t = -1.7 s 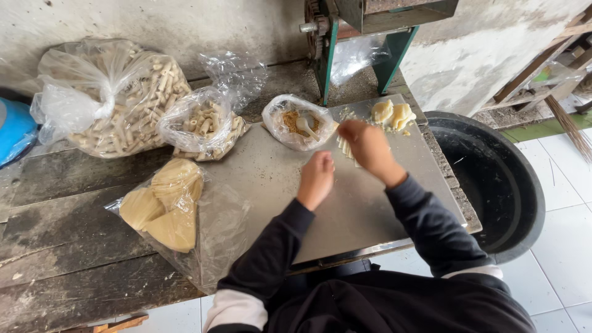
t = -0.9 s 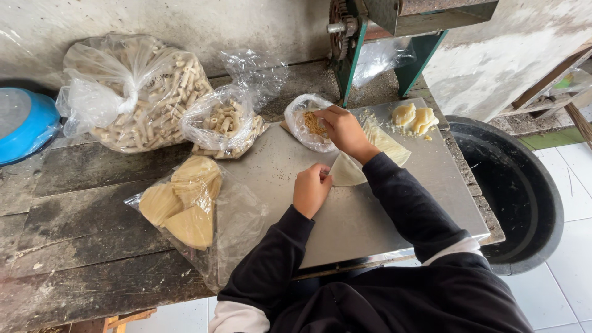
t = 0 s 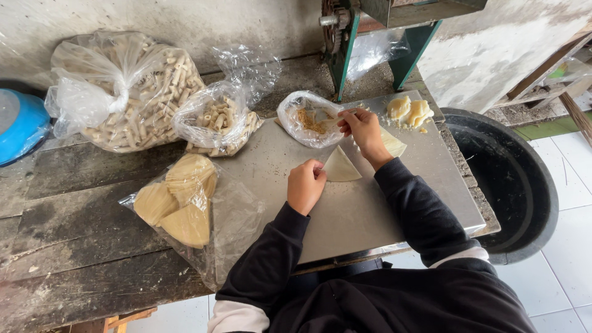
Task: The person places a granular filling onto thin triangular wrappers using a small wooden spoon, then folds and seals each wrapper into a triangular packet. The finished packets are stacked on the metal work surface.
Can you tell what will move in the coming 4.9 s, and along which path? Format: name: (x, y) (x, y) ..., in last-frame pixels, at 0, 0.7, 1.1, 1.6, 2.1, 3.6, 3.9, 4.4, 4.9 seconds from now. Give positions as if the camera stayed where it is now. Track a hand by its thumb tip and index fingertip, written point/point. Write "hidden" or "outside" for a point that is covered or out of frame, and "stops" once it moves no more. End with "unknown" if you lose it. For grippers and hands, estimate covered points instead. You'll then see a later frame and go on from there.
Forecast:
small wooden spoon: (328, 119) (349, 153) (344, 169) (355, 161) (329, 111) (348, 171) (351, 161) (327, 119) (322, 120)
right hand: (344, 109)/(337, 112) (370, 143)/(361, 145) (362, 175)/(354, 169) (372, 169)/(366, 163) (336, 96)/(330, 100) (366, 175)/(351, 168) (370, 168)/(363, 161) (341, 124)/(353, 100) (353, 174)/(360, 170)

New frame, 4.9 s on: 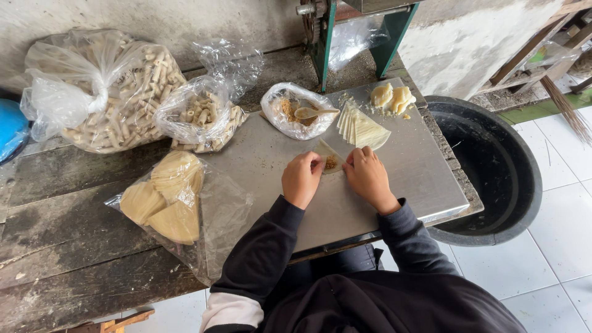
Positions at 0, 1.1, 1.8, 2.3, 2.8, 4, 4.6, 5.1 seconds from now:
thin triangular wrapper: (329, 159) (322, 155) (321, 158) (324, 162) (320, 155) (320, 155) (320, 140) (294, 123)
left hand: (322, 162)/(318, 161) (322, 173)/(321, 162) (320, 158)/(316, 157) (324, 170)/(317, 168) (322, 152)/(316, 150) (320, 156)/(317, 157) (317, 137)/(306, 137) (289, 127)/(283, 133)
right hand: (345, 165)/(352, 161) (329, 167)/(323, 160) (325, 153)/(325, 153) (329, 165)/(330, 160) (327, 154)/(331, 150) (327, 155)/(328, 152) (325, 131)/(331, 128) (364, 115)/(364, 118)

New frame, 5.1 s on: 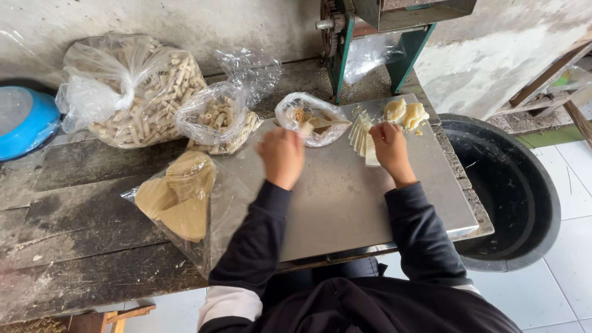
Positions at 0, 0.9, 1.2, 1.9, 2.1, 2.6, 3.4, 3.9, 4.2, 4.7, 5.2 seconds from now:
small wooden spoon: (327, 123) (327, 123) (327, 123) (322, 120) (319, 113) (322, 117) (344, 161) (355, 166) (332, 121) (322, 114) (347, 143)
thin triangular wrapper: (372, 151) (379, 137) (384, 119) (339, 170) (337, 170) (336, 167) stops
left hand: (299, 135)/(292, 140) (354, 154)/(364, 143) (361, 159)/(362, 153) (325, 169)/(321, 164) (323, 169)/(319, 165) (320, 170)/(318, 161) stops
right hand: (374, 128)/(373, 131) (389, 121)/(388, 119) (385, 114)/(383, 111) (329, 111)/(327, 109) (322, 102)/(319, 101) (331, 101)/(326, 104) (362, 154)/(356, 155) (366, 166)/(360, 164) (347, 122)/(344, 118) (329, 101)/(325, 105) (369, 130)/(361, 132)

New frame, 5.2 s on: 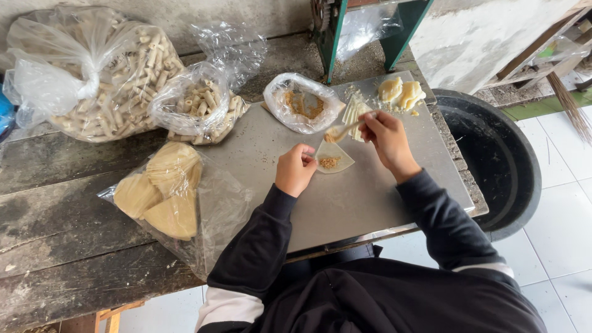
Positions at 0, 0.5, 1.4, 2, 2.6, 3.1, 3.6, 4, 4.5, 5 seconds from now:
small wooden spoon: (343, 130) (353, 169) (302, 105) stops
left hand: (315, 160)/(312, 152) (315, 158)/(311, 149) (324, 160)/(319, 155) (326, 160)/(323, 159) (323, 163)/(319, 162) (326, 164)/(322, 163) (326, 155)/(322, 153) (327, 163)/(322, 159) (326, 162)/(322, 159) (324, 159)/(320, 155)
right hand: (369, 116)/(360, 119) (366, 174)/(356, 168) (346, 159)/(354, 153) (332, 160)/(333, 154) (332, 174)/(329, 160) (332, 172)/(328, 162) (330, 155)/(335, 149) (333, 163)/(334, 157) (332, 163)/(334, 154) (333, 154)/(334, 147)

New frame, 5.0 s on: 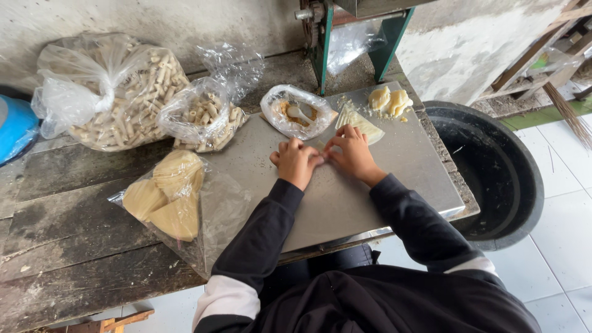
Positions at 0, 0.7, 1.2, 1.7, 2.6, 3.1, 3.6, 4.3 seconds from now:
thin triangular wrapper: (323, 155) (321, 161) (323, 157) (202, 103) hidden hidden hidden hidden
thin triangular wrapper: hidden hidden hidden (358, 127) (328, 157) (325, 156) stops
left hand: (320, 161)/(316, 157) (314, 151)/(306, 146) (327, 163)/(319, 155) (204, 104)/(191, 108) (320, 162)/(312, 156) (318, 162)/(312, 154) (317, 162)/(312, 155) (312, 160)/(308, 155)
right hand: (327, 156)/(328, 150) (324, 148)/(330, 139) (342, 136)/(350, 123) (362, 125)/(362, 124) (317, 126)/(319, 112) (313, 115)/(311, 112) (307, 104)/(304, 96) (312, 103)/(309, 103)

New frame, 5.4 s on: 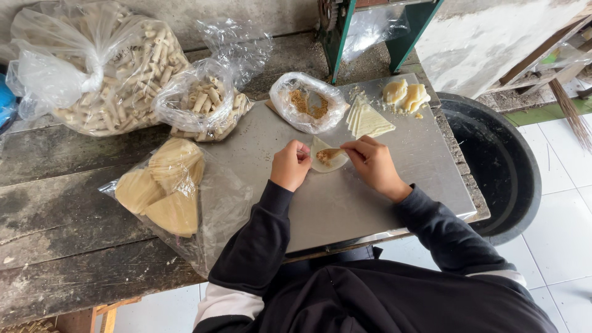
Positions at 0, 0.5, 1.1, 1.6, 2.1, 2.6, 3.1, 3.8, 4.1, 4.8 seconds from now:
small wooden spoon: (334, 152) (331, 129) (328, 101) stops
left hand: (310, 158)/(305, 151) (309, 156)/(305, 150) (314, 160)/(309, 148) (320, 159)/(310, 146) (321, 159)/(311, 146) (322, 157)/(313, 153) (322, 168)/(322, 163) (322, 152)/(319, 150) (323, 161)/(319, 163) (320, 156)/(315, 154)
right hand: (350, 152)/(345, 146) (359, 168)/(340, 155) (346, 102)/(348, 94) (345, 157)/(348, 153) (336, 155)/(341, 151) (332, 163)/(325, 156) (330, 170)/(326, 161) (326, 156)/(329, 148) (334, 160)/(330, 155) (329, 156)/(329, 149)

